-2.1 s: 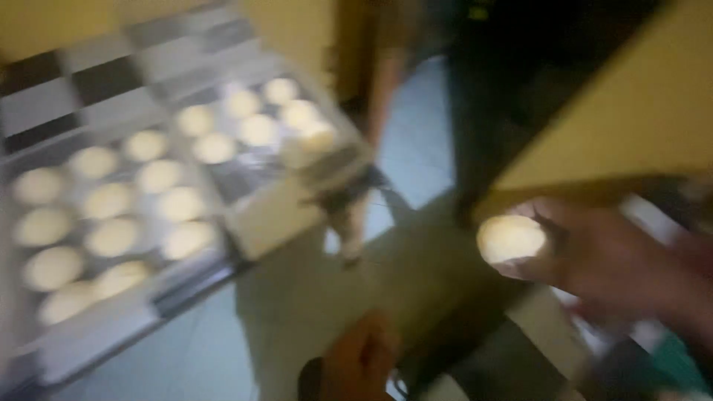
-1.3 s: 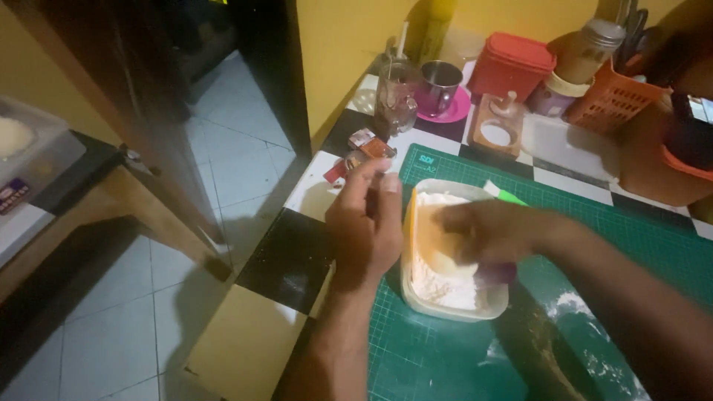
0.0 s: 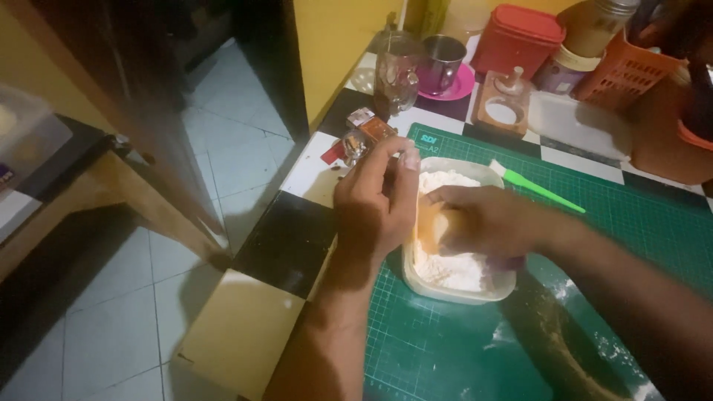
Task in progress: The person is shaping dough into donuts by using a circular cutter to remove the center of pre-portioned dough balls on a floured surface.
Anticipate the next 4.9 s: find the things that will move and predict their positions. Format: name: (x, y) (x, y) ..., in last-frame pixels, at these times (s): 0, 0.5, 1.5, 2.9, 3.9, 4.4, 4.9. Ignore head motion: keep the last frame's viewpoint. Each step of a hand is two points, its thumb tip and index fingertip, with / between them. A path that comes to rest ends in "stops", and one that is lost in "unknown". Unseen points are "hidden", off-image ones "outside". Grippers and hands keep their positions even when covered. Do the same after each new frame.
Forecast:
pale dough piece: (448, 228) (449, 220) (619, 328) (628, 345) stops
left hand: (410, 159)/(412, 143) (412, 159)/(414, 145) (417, 163)/(426, 159) (636, 307)/(634, 290) (655, 312)/(634, 298) (647, 317)/(637, 298) (646, 309)/(631, 301)
right hand: (441, 248)/(426, 214) (441, 230)/(422, 197) (613, 331)/(577, 283) (609, 327)/(597, 315) (598, 325)/(587, 311) (601, 327)/(587, 316) (619, 320)/(611, 318)

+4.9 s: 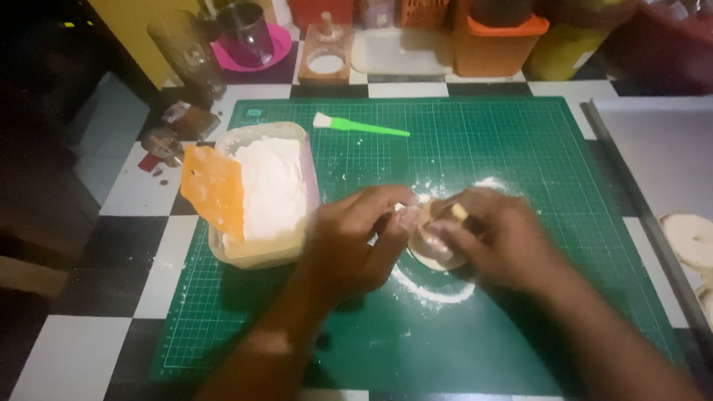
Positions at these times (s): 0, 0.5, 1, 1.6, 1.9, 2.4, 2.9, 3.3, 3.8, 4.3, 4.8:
round wooden press with peg handle: (446, 228) (437, 234) (443, 235) (441, 239) (441, 245) (445, 248) (461, 226) (453, 229) (437, 233) (446, 239) (451, 238)
right hand: (440, 226)/(439, 227) (433, 231)/(433, 231) (444, 237)/(450, 239) (441, 238)/(449, 240) (442, 243)/(448, 244) (445, 248)/(451, 248) (459, 236)/(459, 228) (450, 230)/(452, 231) (434, 239)/(434, 231) (444, 244)/(446, 240) (451, 241)/(453, 242)

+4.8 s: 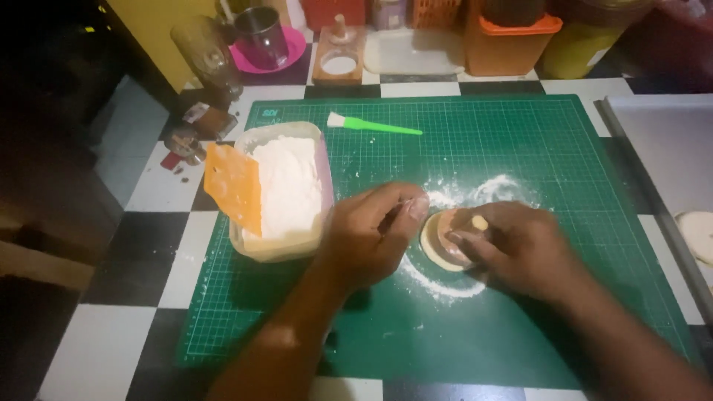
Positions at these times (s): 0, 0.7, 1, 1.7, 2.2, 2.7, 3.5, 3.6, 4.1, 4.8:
round wooden press with peg handle: (465, 233) (457, 225) (453, 234) (470, 231) (459, 230) (455, 231) (478, 223) (510, 200) (512, 189) (512, 189)
right hand: (464, 236)/(466, 236) (453, 226)/(454, 231) (450, 227)/(453, 231) (471, 227)/(470, 226) (458, 232)/(462, 236) (455, 222)/(452, 226) (474, 222)/(468, 220) (508, 198)/(500, 200) (524, 216)/(505, 199) (467, 257)/(456, 239)

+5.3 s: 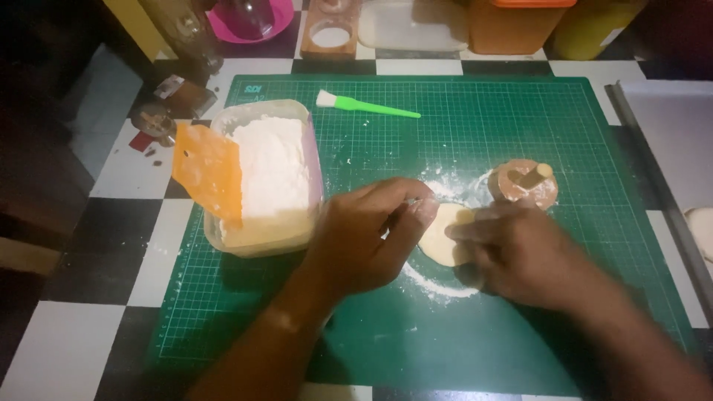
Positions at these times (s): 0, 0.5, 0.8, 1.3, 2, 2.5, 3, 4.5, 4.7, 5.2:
pale dough piece: (449, 234) (448, 235) (447, 235) (447, 237) (447, 238) (445, 238) (441, 232) (437, 243) stops
right hand: (464, 255)/(456, 242) (468, 261)/(456, 232) (463, 254)/(457, 246) (460, 270)/(454, 235) (484, 236)/(464, 221) (455, 251)/(451, 240) (456, 263)/(464, 263) (455, 264)/(453, 258) (456, 268)/(460, 262) (451, 268)/(442, 248)

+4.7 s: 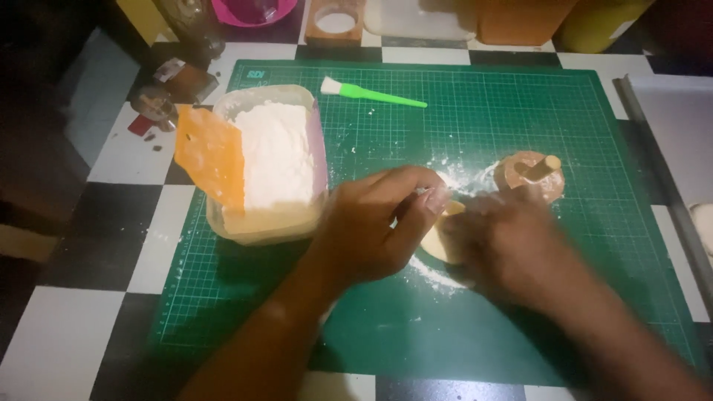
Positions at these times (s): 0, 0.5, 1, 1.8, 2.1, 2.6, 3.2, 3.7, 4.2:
pale dough piece: (444, 233) (442, 228) (441, 236) (444, 240) (436, 248) (461, 205) (442, 238) (437, 238) (441, 231)
right hand: (459, 259)/(464, 252) (454, 259)/(446, 239) (452, 253)/(457, 246) (473, 233)/(453, 202) (458, 235)/(465, 243) (474, 230)/(471, 212) (464, 253)/(466, 258) (448, 269)/(467, 271) (453, 266)/(470, 274)

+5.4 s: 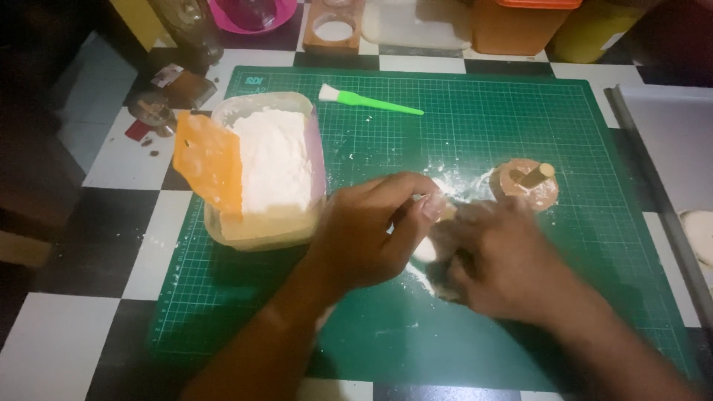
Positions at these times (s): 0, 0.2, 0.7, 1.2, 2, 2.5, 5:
round wooden press with peg handle: (527, 184) (527, 184) (527, 184) (527, 184) (444, 235) (484, 211) (608, 80)
left hand: (416, 203)/(432, 205) (422, 201)/(433, 203) (424, 201)/(435, 204) (425, 201)/(434, 200) (426, 199)/(435, 195) (423, 200)/(435, 191) outside
right hand: (448, 262)/(451, 256) (444, 278)/(444, 258) (444, 268)/(451, 257) (530, 185)/(535, 164) (442, 237)/(449, 242) (480, 206)/(466, 207) unknown

